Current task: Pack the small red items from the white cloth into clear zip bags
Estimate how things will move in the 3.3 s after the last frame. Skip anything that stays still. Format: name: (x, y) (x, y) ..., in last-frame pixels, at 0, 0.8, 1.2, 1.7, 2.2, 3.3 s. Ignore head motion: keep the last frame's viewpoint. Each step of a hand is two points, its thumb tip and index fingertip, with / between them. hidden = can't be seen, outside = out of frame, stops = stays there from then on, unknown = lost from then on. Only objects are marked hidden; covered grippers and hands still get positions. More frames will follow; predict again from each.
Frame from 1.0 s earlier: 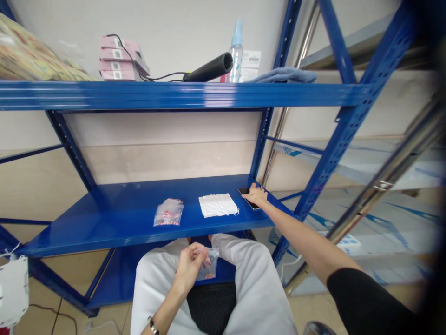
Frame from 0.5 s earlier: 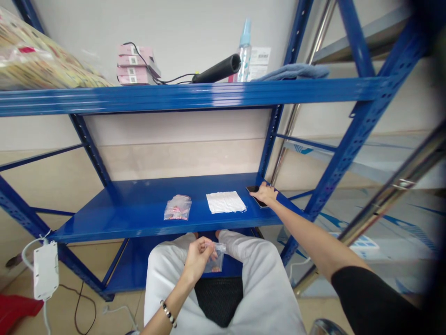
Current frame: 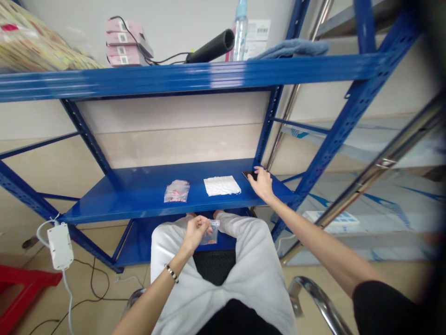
right hand: (249, 177)/(254, 171) (220, 223)/(218, 227) (223, 220)/(221, 223) (223, 220)/(221, 222) (221, 222)/(220, 225) (219, 227)/(217, 229)

